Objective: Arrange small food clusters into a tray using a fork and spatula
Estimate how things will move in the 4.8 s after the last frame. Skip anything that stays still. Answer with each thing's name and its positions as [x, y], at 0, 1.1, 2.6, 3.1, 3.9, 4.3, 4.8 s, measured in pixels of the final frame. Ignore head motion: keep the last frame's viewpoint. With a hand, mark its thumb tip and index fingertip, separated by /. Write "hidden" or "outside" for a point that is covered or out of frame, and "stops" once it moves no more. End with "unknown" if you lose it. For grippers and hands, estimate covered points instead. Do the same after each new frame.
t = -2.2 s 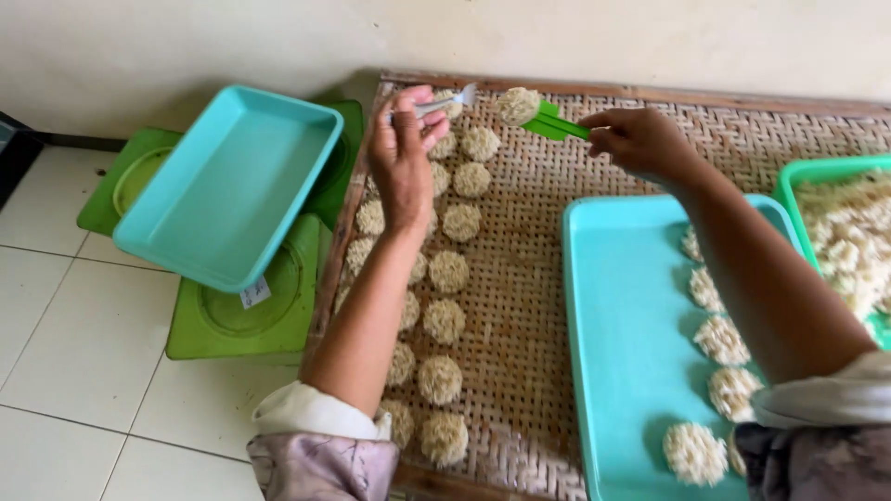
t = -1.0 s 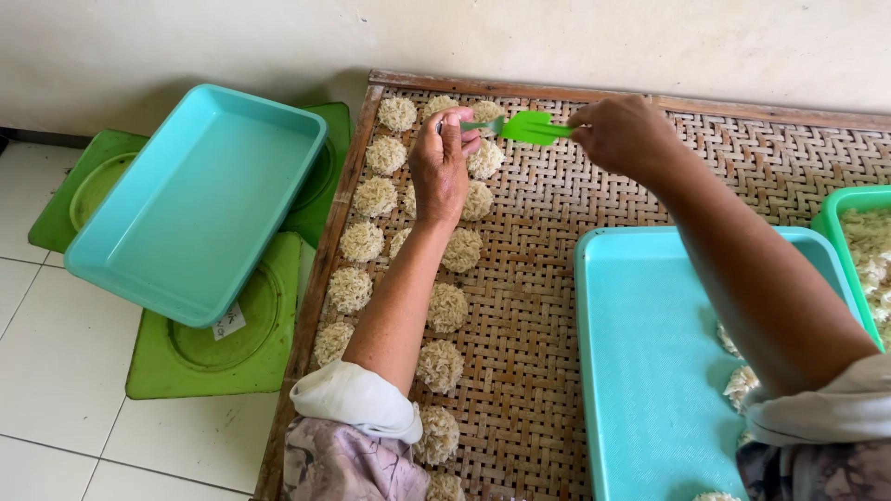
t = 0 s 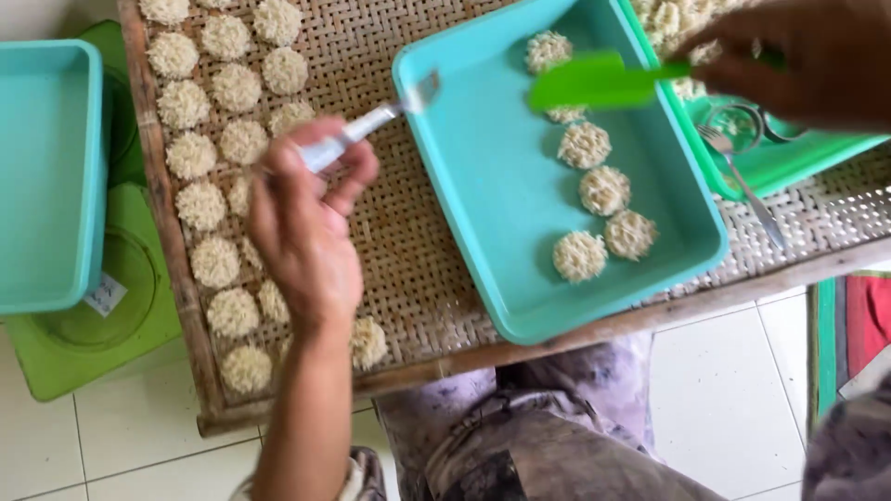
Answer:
metal fork: [368, 124] [427, 282] [401, 275] [403, 276] [368, 216] [358, 214] [352, 222]
green plastic spatula: [624, 79] [610, 249] [523, 181] [547, 230] [500, 67] [486, 91] [492, 84]
round rice cluster: [579, 256] [579, 256] [579, 256] [511, 214] [435, 92] [439, 133] [432, 165]
left hand: [288, 157]/[322, 136] [363, 322]/[394, 288] [344, 321]/[370, 284] [346, 317]/[373, 280] [311, 262]/[336, 227] [301, 263]/[328, 229] [299, 269]/[323, 234]
right hand: [725, 119]/[704, 95] [655, 240]/[647, 213] [570, 165]/[553, 163] [579, 198]/[577, 191] [543, 50]/[532, 47] [520, 64]/[508, 58] [547, 68]/[519, 58]

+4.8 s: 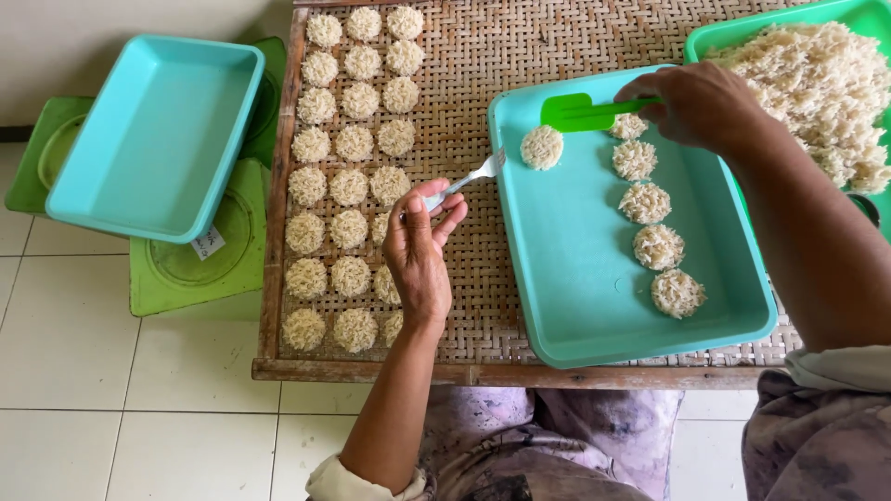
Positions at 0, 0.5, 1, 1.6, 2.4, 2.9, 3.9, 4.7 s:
metal fork: [465, 180] [459, 167] [464, 159] [474, 160] [494, 137] [529, 141] [517, 131] [526, 99]
green plastic spatula: [593, 111] [577, 221] [601, 82] [589, 78] [587, 83] [606, 98] [621, 125] [613, 113]
round rice cluster: [542, 147] [530, 194] [564, 128] stops
left hand: [416, 205]/[438, 185] [409, 191]/[430, 173] [414, 183]/[436, 166] [436, 176]/[458, 160] [460, 140]/[482, 130] [480, 141]/[502, 134] [472, 122]/[481, 120] [508, 91]/[516, 91]
right hand: [647, 106]/[623, 94] [629, 200]/[598, 196] [655, 69]/[631, 55] [652, 64]/[612, 56] [649, 65]/[618, 62] [653, 92]/[644, 84] [674, 140]/[668, 128] [657, 119]/[659, 124]

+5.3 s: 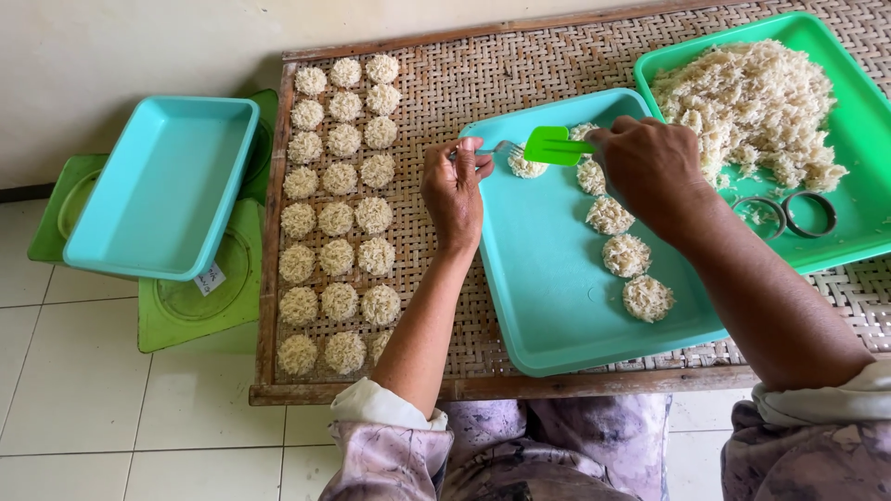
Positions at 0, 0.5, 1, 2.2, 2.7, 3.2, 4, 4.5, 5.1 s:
metal fork: [487, 150] [480, 149] [476, 156] [458, 158] [446, 152] [434, 154] [422, 152] [317, 108] [350, 44]
green plastic spatula: [565, 146] [560, 161] [567, 141] [553, 138] [529, 172] [536, 139] [551, 175] [533, 149] [452, 54]
round rice cluster: [526, 161] [526, 161] [526, 161] [526, 161] [491, 164] [499, 164] [495, 164] [487, 146] [418, 53]
left hand: [465, 142]/[476, 141] [455, 142]/[465, 137] [463, 148]/[470, 142] [440, 152]/[447, 144] [426, 156]/[430, 145] [415, 158]/[420, 147] [395, 161]/[401, 148] [298, 127]/[299, 111] [337, 48]/[342, 40]
right hand: [614, 155]/[607, 151] [603, 168]/[595, 166] [619, 153]/[607, 153] [612, 138]/[607, 135] [567, 162]/[571, 169] [570, 129]/[567, 124] [594, 182]/[579, 169] [577, 158]/[559, 145] [478, 59]/[468, 53]

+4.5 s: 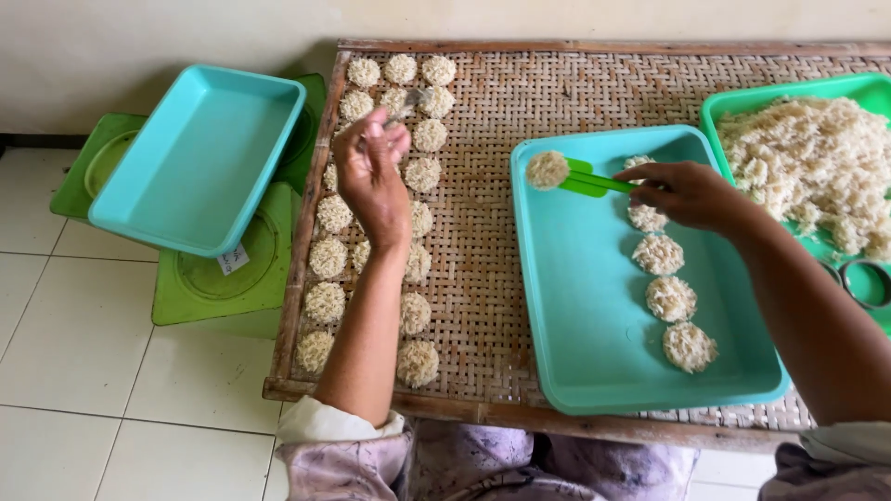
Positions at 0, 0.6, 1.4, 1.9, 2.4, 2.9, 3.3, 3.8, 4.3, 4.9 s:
metal fork: [398, 111] [428, 51] [464, 47] [426, 45] [417, 48] [414, 57] [445, 83] [566, 251] [549, 249] [526, 213]
green plastic spatula: [593, 180] [518, 73] [529, 60] [520, 59] [517, 49] [506, 44] [527, 59] [811, 287] [707, 177] [658, 187]
round rice cluster: [547, 170] [484, 70] [481, 80] stops
round rice cluster: [640, 170] [640, 170] [640, 170] [640, 170] [640, 170] [640, 170] [640, 170] [640, 170] [640, 170] [616, 204]
left hand: [376, 128]/[379, 112] [416, 54]/[420, 46] [451, 48]/[456, 44] [402, 54]/[408, 45] [397, 62]/[402, 51] [390, 66]/[395, 58] [414, 94]/[425, 86] [548, 276]/[551, 261] [548, 269]/[547, 256] [516, 237]/[516, 221]
right hand: [638, 196]/[620, 179] [544, 82]/[534, 74] [548, 61]/[545, 58] [542, 57]/[536, 53] [544, 45]/[532, 43] [538, 41]/[523, 43] [589, 63]/[576, 67] [880, 297]/[865, 275] [744, 186]/[734, 175] [698, 188]/[688, 178]

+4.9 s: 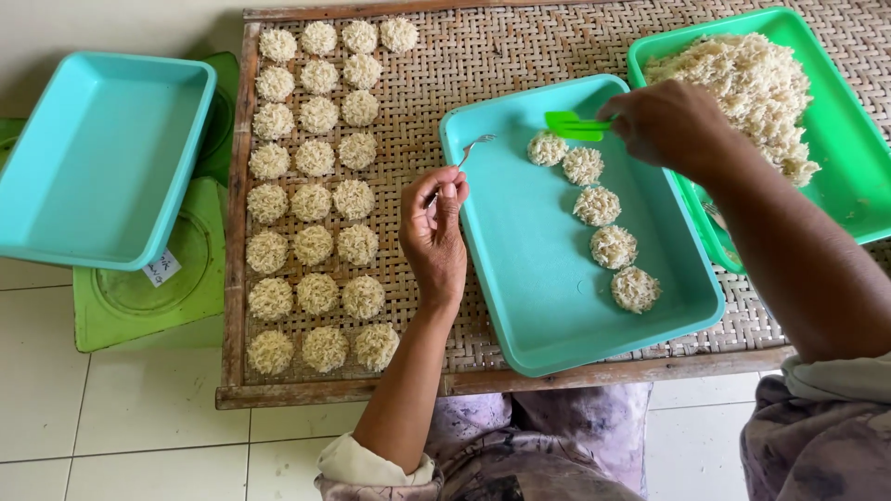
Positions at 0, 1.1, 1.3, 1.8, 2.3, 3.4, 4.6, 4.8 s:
metal fork: [459, 163] [433, 162] [438, 161] [439, 162] [440, 163] [457, 167] [448, 163] [443, 166]
green plastic spatula: [583, 125] [526, 134] [548, 111] [552, 137] [548, 140] [581, 123] [540, 119] [540, 127]
round rice cluster: [547, 147] [503, 146] [511, 147] stops
left hand: [453, 190]/[451, 173] [425, 192]/[421, 174] [428, 193]/[423, 173] [429, 193]/[425, 174] [432, 193]/[426, 175] [456, 191]/[454, 175] [443, 190]/[444, 172] [439, 193]/[438, 174]
right hand: [620, 121]/[610, 113] [584, 118]/[557, 116] [604, 106]/[580, 101] [607, 140]/[580, 125] [608, 142]/[579, 132] [631, 132]/[612, 122] [593, 116]/[566, 112] [584, 116]/[561, 110]

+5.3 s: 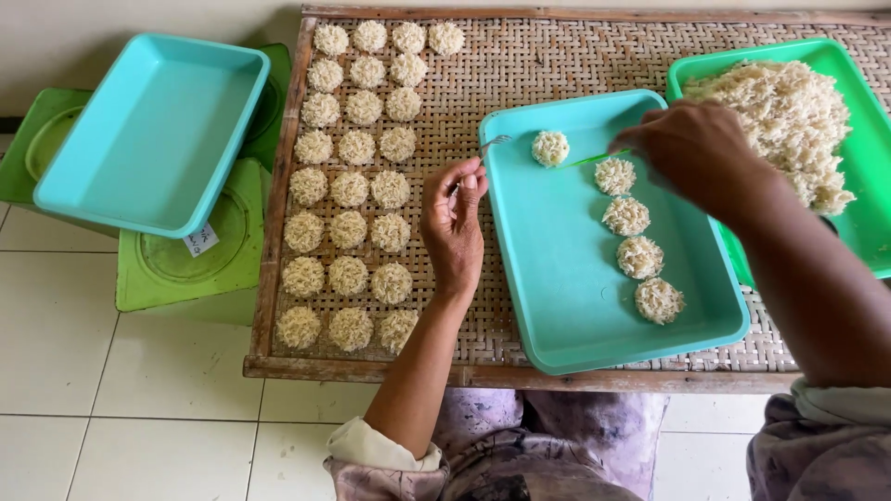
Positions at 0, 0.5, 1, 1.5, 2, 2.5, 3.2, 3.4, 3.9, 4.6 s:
metal fork: [479, 153] [479, 158] [470, 154] [481, 167] [462, 155] [363, 40] [411, 45] [419, 50] [404, 18] [368, 78]
green plastic spatula: [590, 159] [591, 131] [567, 161] [612, 224] [564, 212] [531, 64] [457, 56] [464, 55] [478, 47] [447, 23]
round rice cluster: [550, 147] [554, 145] [532, 219] [532, 219] [520, 204] [474, 34] [423, 39] [425, 41] [423, 50] [423, 50]
left hand: [474, 184]/[474, 166] [468, 183]/[468, 164] [462, 181]/[459, 163] [459, 187]/[463, 172] [442, 180]/[443, 161] [357, 66]/[350, 46] [411, 57]/[413, 49] [413, 61]/[415, 54] [388, 30]/[390, 21] [367, 81]/[367, 73]
right hand: [645, 138]/[613, 140] [634, 130]/[617, 124] [608, 166]/[587, 155] [666, 211]/[647, 209] [605, 209]/[586, 204] [571, 71]/[554, 66] [486, 60]/[476, 55] [496, 56]/[486, 52] [511, 43]/[503, 40] [482, 24]/[471, 18]

